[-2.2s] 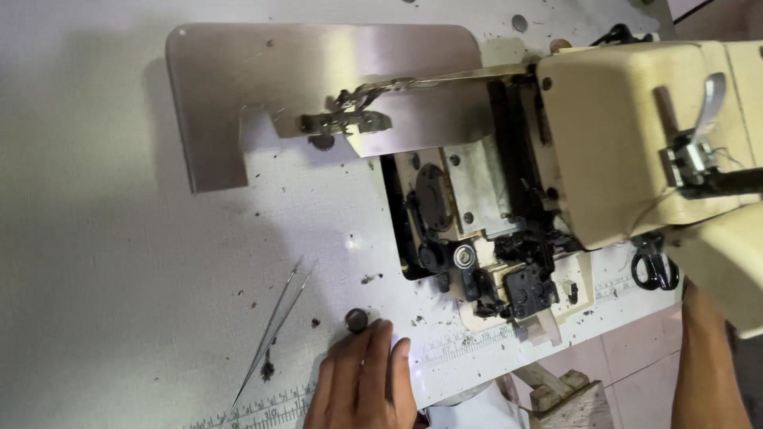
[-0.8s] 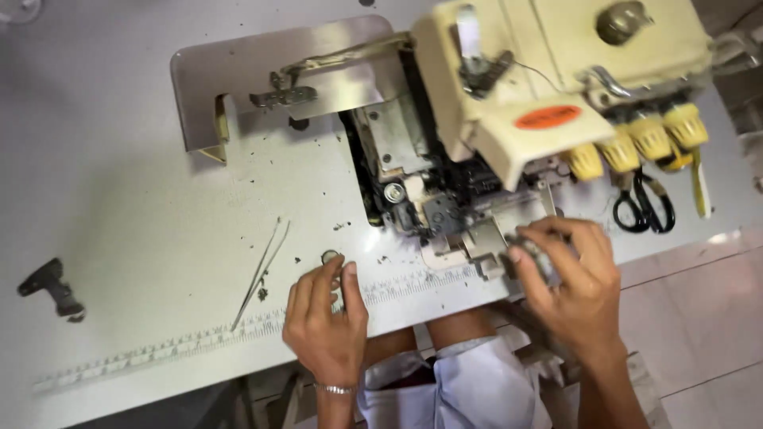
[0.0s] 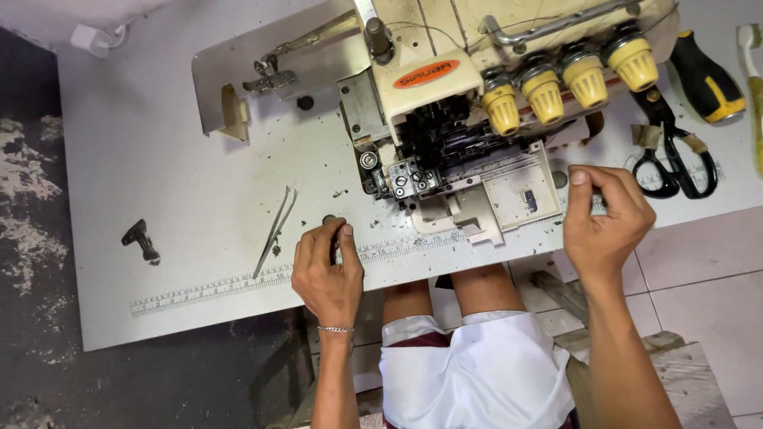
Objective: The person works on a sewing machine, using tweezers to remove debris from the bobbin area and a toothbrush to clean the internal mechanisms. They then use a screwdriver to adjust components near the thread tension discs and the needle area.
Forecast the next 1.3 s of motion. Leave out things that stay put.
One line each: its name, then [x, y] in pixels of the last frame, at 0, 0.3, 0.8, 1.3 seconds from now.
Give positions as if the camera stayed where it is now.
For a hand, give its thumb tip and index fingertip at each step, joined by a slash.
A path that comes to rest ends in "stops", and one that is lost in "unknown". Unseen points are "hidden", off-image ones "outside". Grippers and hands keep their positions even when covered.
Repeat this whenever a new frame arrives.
left hand: [343, 227]/[342, 220] [391, 170]/[396, 152] [426, 158]/[427, 145] [428, 165]/[427, 146]
right hand: [584, 171]/[575, 168] [599, 160]/[589, 158] [606, 160]/[591, 163] [597, 163]/[583, 166]

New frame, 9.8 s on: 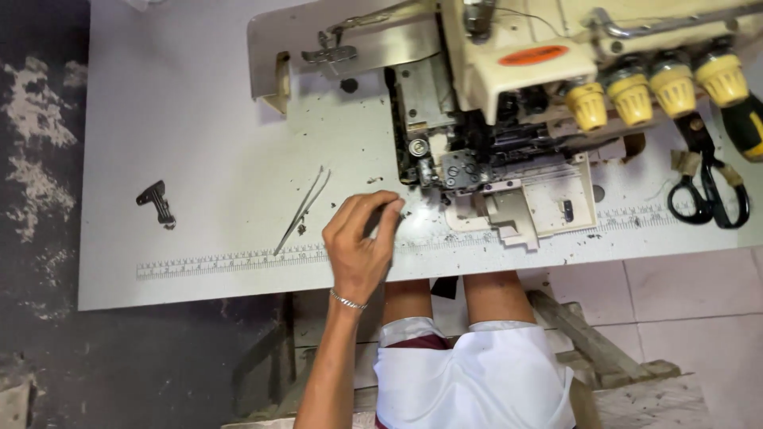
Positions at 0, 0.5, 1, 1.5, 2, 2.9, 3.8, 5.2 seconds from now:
metal tweezers: [303, 211] [291, 198] [410, 240] [491, 201] [458, 182] [472, 162] [489, 169] [442, 166]
left hand: [400, 202]/[400, 195] [288, 213]/[282, 203] [412, 246]/[408, 232] [347, 121]/[354, 117] [341, 132]/[345, 120] [351, 137]/[352, 121] [349, 135]/[351, 118] [366, 159]/[374, 143]

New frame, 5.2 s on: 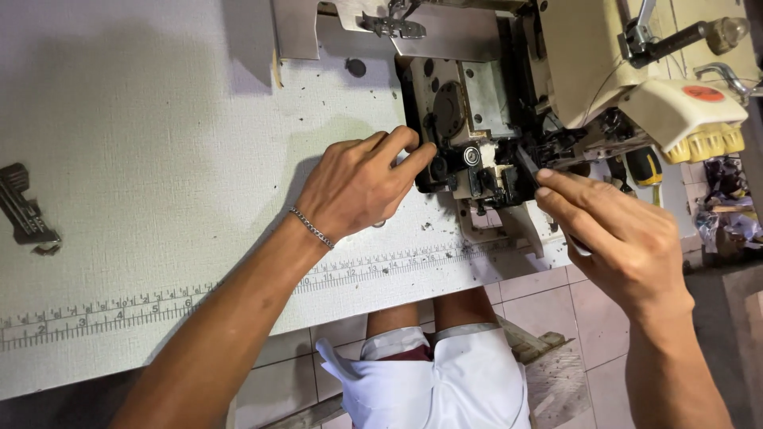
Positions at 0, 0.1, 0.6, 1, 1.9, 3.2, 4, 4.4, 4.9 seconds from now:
metal tweezers: [539, 181] [534, 178] [588, 204] [572, 193] [594, 248] [546, 181] [579, 167] [531, 164] [514, 153]
left hand: [408, 161]/[426, 145] [407, 162]/[426, 143] [394, 158]/[428, 139] [402, 156]/[426, 142] [450, 205]/[462, 148] [394, 151]/[410, 132] [388, 148]/[404, 128] [391, 157]/[408, 137] [383, 170]/[409, 144]
right hand: [554, 199]/[536, 192] [558, 195]/[533, 186] [570, 201]/[580, 201] [557, 188]/[564, 189] [563, 235]/[566, 232] [542, 180]/[536, 178] [567, 174]/[564, 161] [526, 202]/[539, 179] [540, 182]/[516, 160]

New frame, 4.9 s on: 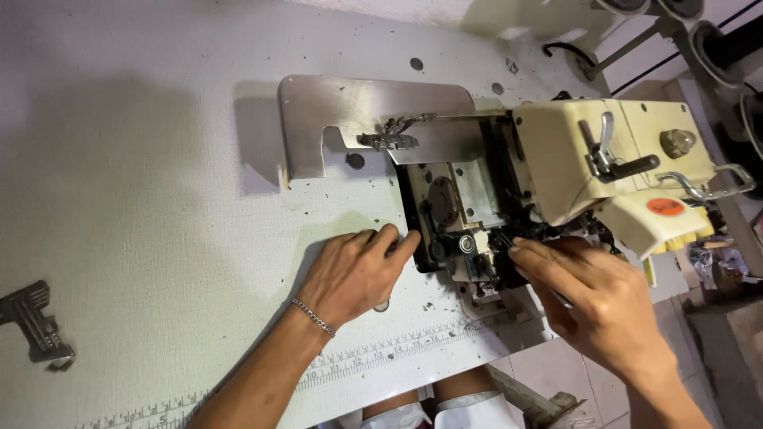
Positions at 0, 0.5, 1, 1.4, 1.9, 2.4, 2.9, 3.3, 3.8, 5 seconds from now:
metal tweezers: [510, 244] [544, 268] [546, 264] [548, 271] [566, 282] [617, 381] [587, 352] [549, 264] [550, 263] hidden
left hand: [387, 253]/[410, 229] [380, 248]/[406, 227] [381, 243]/[404, 222] [384, 245]/[405, 223] [390, 248]/[407, 226] [540, 359]/[539, 313] [508, 335]/[545, 323] [436, 341]/[424, 307] [431, 339]/[416, 304] [430, 345]/[413, 308]
right hand: [538, 270]/[514, 253] [543, 271]/[532, 253] [535, 267]/[533, 248] [536, 269]/[537, 256] [554, 276]/[557, 264] [604, 393]/[610, 365] [597, 371]/[593, 344] [558, 280]/[556, 266] [557, 278]/[552, 264] unknown

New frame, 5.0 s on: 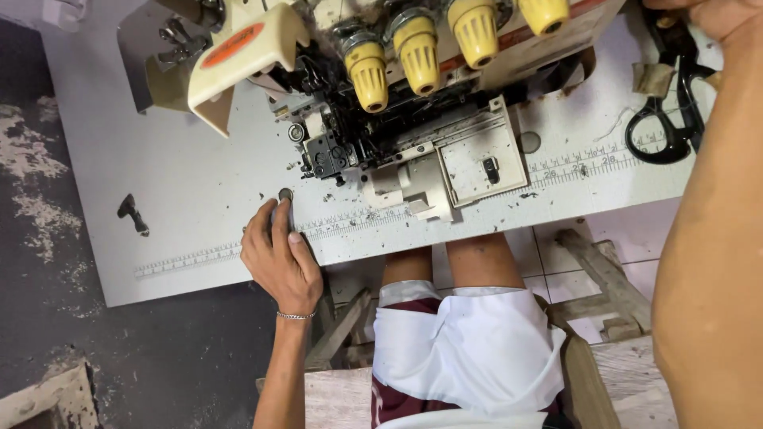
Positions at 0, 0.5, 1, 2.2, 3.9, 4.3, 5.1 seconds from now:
metal tweezers: hidden hidden hidden [371, 130] [252, 207] [252, 203] [254, 210]
yellow and white toothbrush: hidden hidden hidden hidden [660, 129] [418, 136] [395, 180]
left hand: [290, 233]/[288, 201] [292, 236]/[289, 201] [292, 235]/[288, 200] [293, 235]/[286, 200] [256, 207]/[252, 194] [254, 207]/[251, 195] [256, 212]/[251, 202]

